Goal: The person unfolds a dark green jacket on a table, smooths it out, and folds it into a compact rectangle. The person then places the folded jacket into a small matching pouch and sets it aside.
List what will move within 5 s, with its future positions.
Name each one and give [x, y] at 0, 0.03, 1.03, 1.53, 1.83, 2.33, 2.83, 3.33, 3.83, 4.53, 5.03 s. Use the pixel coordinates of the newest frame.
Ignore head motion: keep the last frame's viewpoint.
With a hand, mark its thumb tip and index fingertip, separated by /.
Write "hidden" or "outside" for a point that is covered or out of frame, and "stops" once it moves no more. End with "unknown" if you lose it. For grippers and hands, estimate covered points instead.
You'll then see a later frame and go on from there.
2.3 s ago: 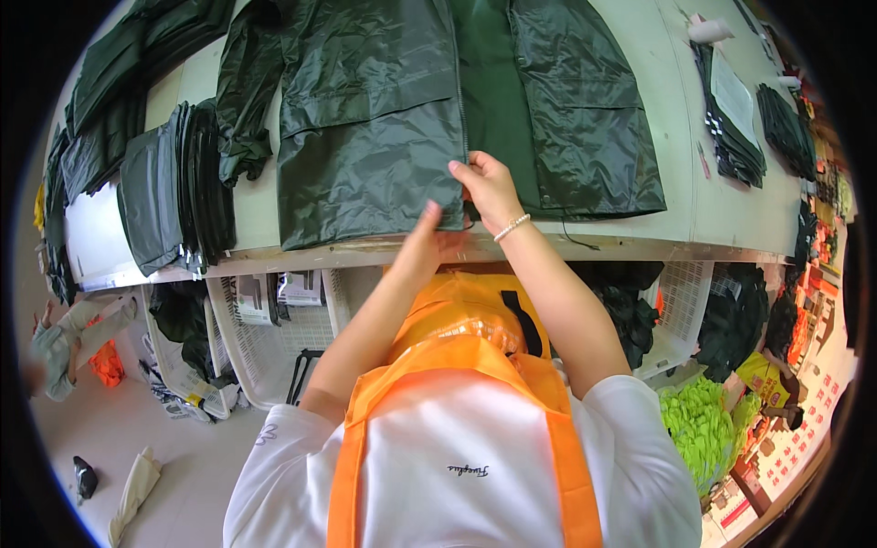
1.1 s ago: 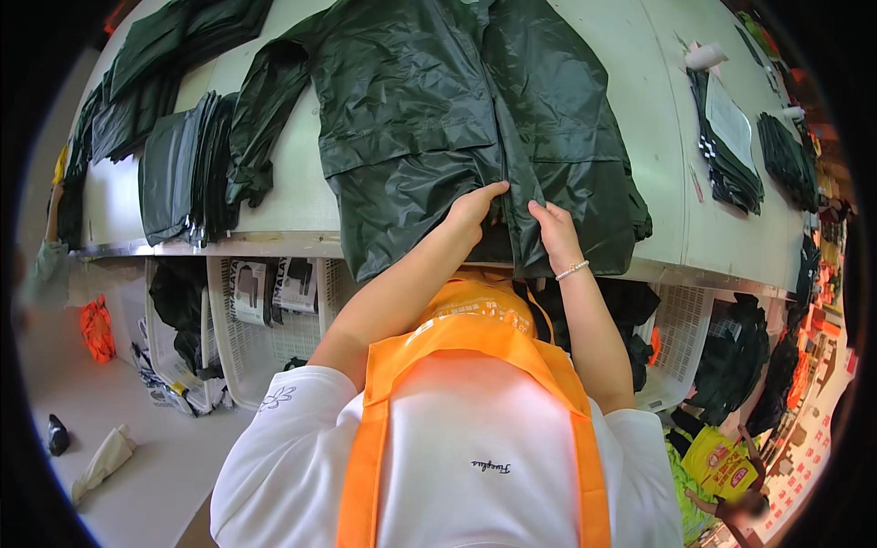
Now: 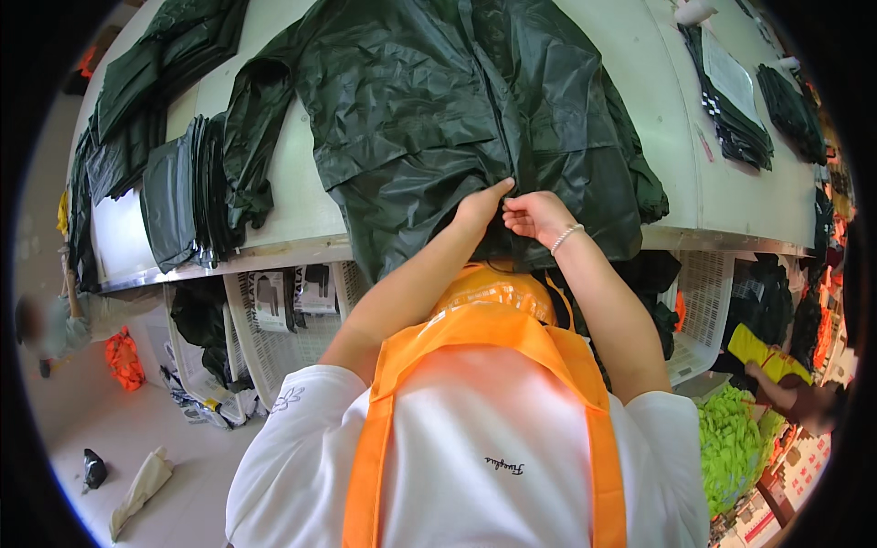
dark green jacket: [466, 123] [466, 126] [464, 132] [458, 137] [454, 140] [454, 151] [461, 136] [486, 111] [479, 124] [487, 96] [480, 97]
left hand: [511, 180]/[505, 190] [510, 179]/[505, 189] [491, 201]/[497, 208] [492, 218]/[490, 227] [485, 264]/[477, 277] [481, 317]/[462, 314] [431, 169]/[401, 144] [412, 111]/[397, 97] [407, 6]/[397, 23] [397, 24]/[394, 29] outside
right hand: [508, 204]/[504, 210] [505, 207]/[502, 215] [507, 214]/[507, 217] [505, 219]/[508, 222] [497, 170]/[491, 163] outside [608, 168]/[606, 170] [670, 109]/[664, 92] [542, 7]/[543, 21] outside outside

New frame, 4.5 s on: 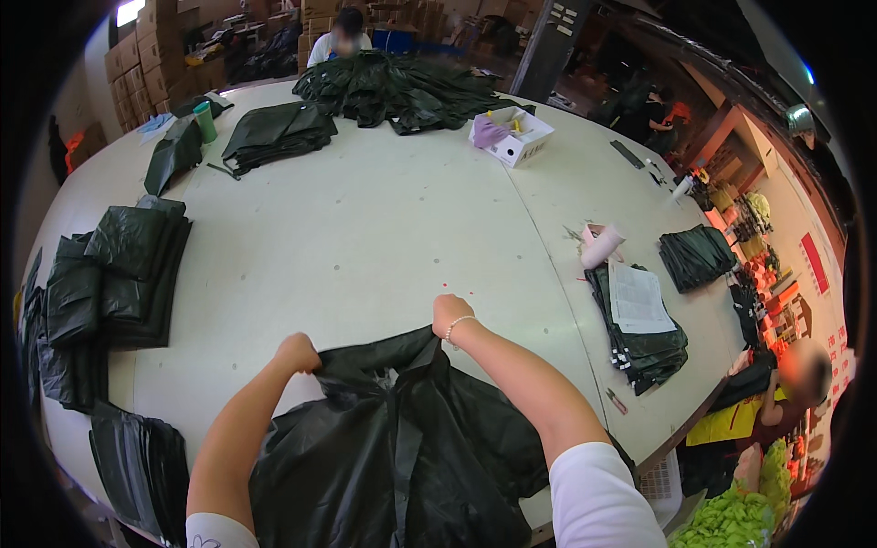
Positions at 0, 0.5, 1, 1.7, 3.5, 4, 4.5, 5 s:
dark green jacket: [404, 452] [398, 446] [392, 456] [388, 464] stops
left hand: [314, 362]/[312, 368] [327, 317]/[330, 317] [381, 426]/[377, 398] [367, 413]/[363, 388] [372, 408]/[362, 396] [373, 396]/[357, 402] [365, 397]/[364, 410] [374, 425]/[358, 434]
right hand: [443, 321]/[441, 318] [430, 312]/[434, 310] [388, 435]/[397, 403] [389, 402]/[389, 398] [384, 395]/[391, 383] [380, 402]/[383, 398] [370, 407]/[372, 410] [385, 460]/[390, 452]

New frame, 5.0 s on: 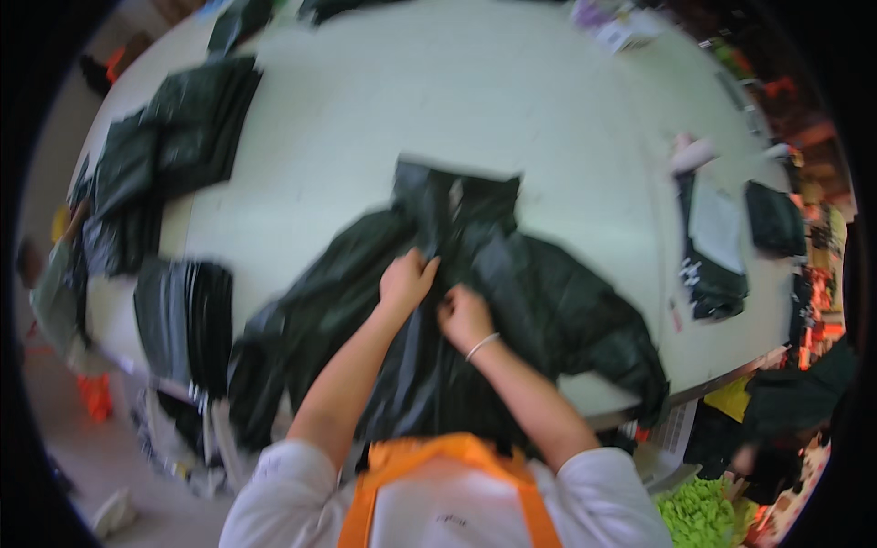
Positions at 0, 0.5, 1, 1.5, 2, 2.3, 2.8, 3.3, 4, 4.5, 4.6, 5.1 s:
dark green jacket: [438, 315] [433, 323] [432, 328] [435, 327] [448, 331] [453, 318] [454, 303] [451, 291] [462, 291] [464, 308] [457, 310] [458, 304]
left hand: [438, 265]/[420, 273] [432, 339]/[416, 348] [423, 329]/[426, 341] [289, 348]/[279, 370] [257, 296]/[254, 287] [269, 260]/[236, 257] [357, 353]/[328, 329] [304, 381]/[300, 379] [321, 408]/[314, 402] [361, 393]/[330, 366] [420, 373]/[401, 341] [452, 337]/[436, 338]
right hand: [441, 305]/[449, 298] [445, 350]/[450, 348] [427, 347]/[437, 353] [609, 362]/[594, 385] [644, 298]/[642, 299] [627, 266]/[642, 255] [561, 350]/[587, 325] [581, 394]/[574, 387] [604, 403]/[618, 395] [571, 386]/[596, 362] [513, 369]/[535, 340] [466, 342]/[467, 335]

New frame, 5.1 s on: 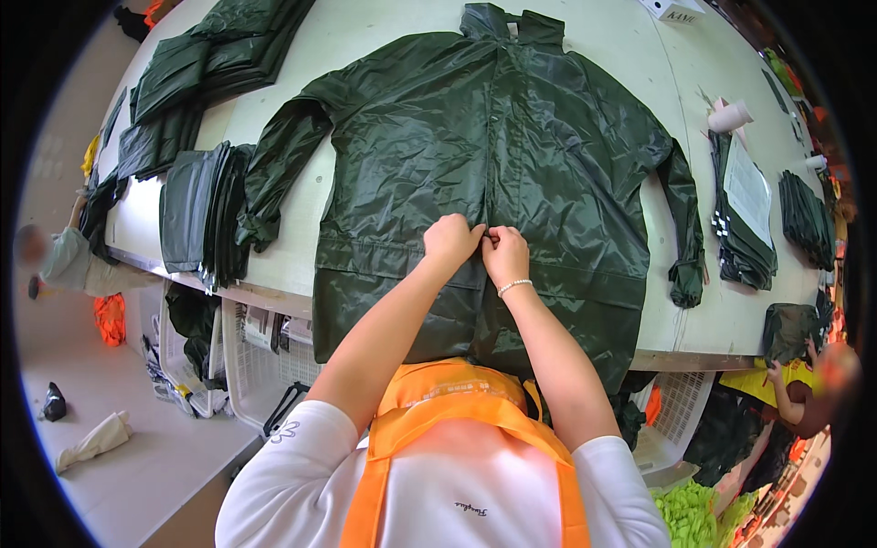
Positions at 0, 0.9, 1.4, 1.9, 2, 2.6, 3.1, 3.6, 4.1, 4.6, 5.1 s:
dark green jacket: [486, 199] [487, 185] [490, 186] [486, 181] [487, 176] [488, 167] [480, 179] [504, 174] [491, 179] [478, 196] [478, 196]
small pink thread snips: [704, 271] [704, 271] [704, 271] [704, 271] [704, 271] [704, 271] [704, 271] [704, 271] [663, 263] [602, 253] [515, 242]
left hand: [477, 232]/[460, 233] [470, 240]/[467, 230] [433, 263]/[426, 230] [446, 313]/[456, 326] [446, 309]/[461, 321] [466, 306]/[470, 310] [465, 315]/[468, 313] [457, 310]/[457, 313] [458, 330]/[458, 338] [394, 283]/[377, 274] [271, 235]/[255, 206]
right hand: [490, 239]/[493, 232] [495, 248]/[507, 231] [551, 277]/[577, 252] [482, 320]/[486, 309] [487, 314]/[489, 308] [482, 310]/[481, 304] [484, 314]/[476, 310] [506, 311]/[500, 304] [696, 247]/[700, 242] [705, 225]/[701, 223] [501, 233]/[492, 233]

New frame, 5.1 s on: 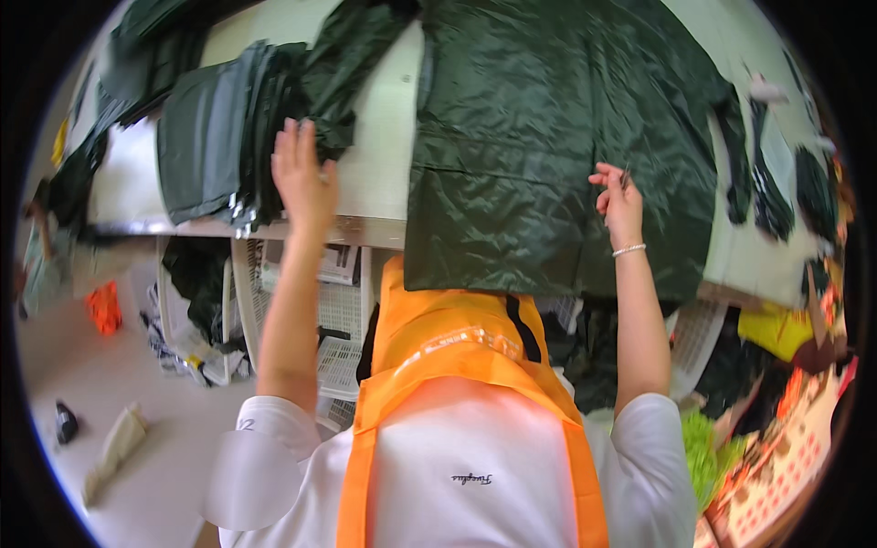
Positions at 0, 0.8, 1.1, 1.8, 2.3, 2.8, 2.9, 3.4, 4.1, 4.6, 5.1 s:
dark green jacket: [569, 137] [563, 147] [568, 146] [565, 127] [572, 124] [580, 129] [580, 125] [584, 123] [583, 126] [581, 115] [585, 115]
small pink thread snips: [623, 179] [620, 287] [613, 284] [582, 248] [532, 197] [568, 185] [572, 180] [558, 202] [553, 181] hidden hidden
left hand: [337, 159]/[320, 121] [570, 257]/[568, 256] [568, 261]/[566, 257] [342, 144]/[332, 139] [443, 190]/[437, 158] [484, 179]/[482, 177] [481, 165]/[486, 176] [496, 157]/[498, 168] [499, 193]/[496, 185] [440, 157]/[449, 142] [490, 167]/[473, 139]
right hand: [613, 170]/[599, 167] [601, 277]/[599, 271] [596, 273]/[592, 266] [494, 226]/[486, 220] [506, 187]/[500, 184] [535, 179]/[532, 181] [537, 173]/[535, 176] [536, 196]/[548, 183] [514, 179]/[516, 170] [567, 267]/[573, 276] [537, 140]/[562, 137]

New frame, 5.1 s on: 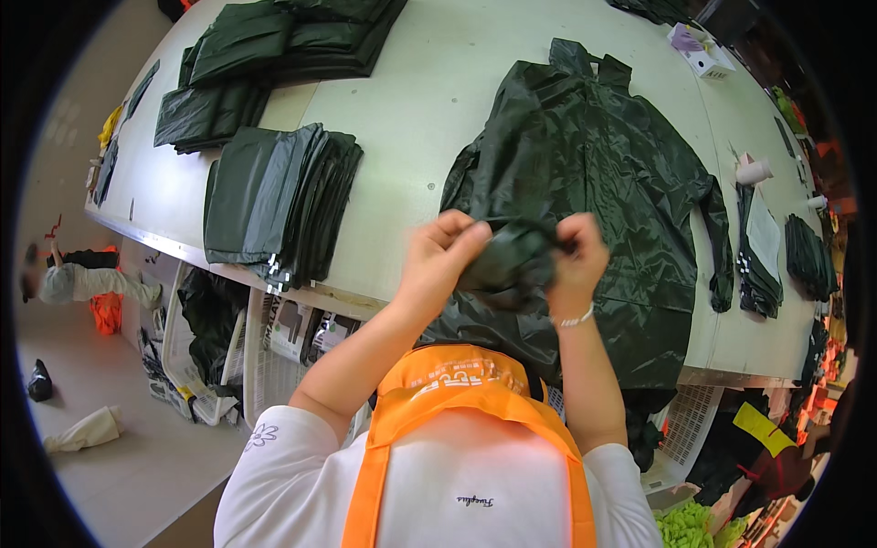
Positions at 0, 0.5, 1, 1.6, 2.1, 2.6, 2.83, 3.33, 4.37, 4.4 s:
dark green jacket: [575, 219] [573, 217] [575, 210] [579, 214] [576, 227] [592, 246] [592, 246] [592, 231] [592, 247] [591, 247]
small pink thread snips: hidden hidden [597, 281] [547, 287] [565, 306] [706, 338] [713, 316] [734, 295] [733, 313] [732, 313]
left hand: [493, 257]/[483, 236] [471, 226]/[459, 220] [484, 246]/[494, 234] [513, 270]/[503, 268] [439, 261]/[445, 255] [595, 350]/[608, 318] [605, 363]/[617, 330] [707, 325]/[732, 294] [702, 328]/[711, 325] [703, 330]/[710, 327]
right hand: [530, 239]/[549, 236] [491, 293]/[510, 284] [566, 272]/[585, 274] [549, 300]/[559, 281] [546, 318]/[567, 297] [701, 330]/[699, 324] [713, 310]/[711, 311] [728, 294]/[730, 286] [727, 320]/[722, 328] [727, 319]/[721, 328]

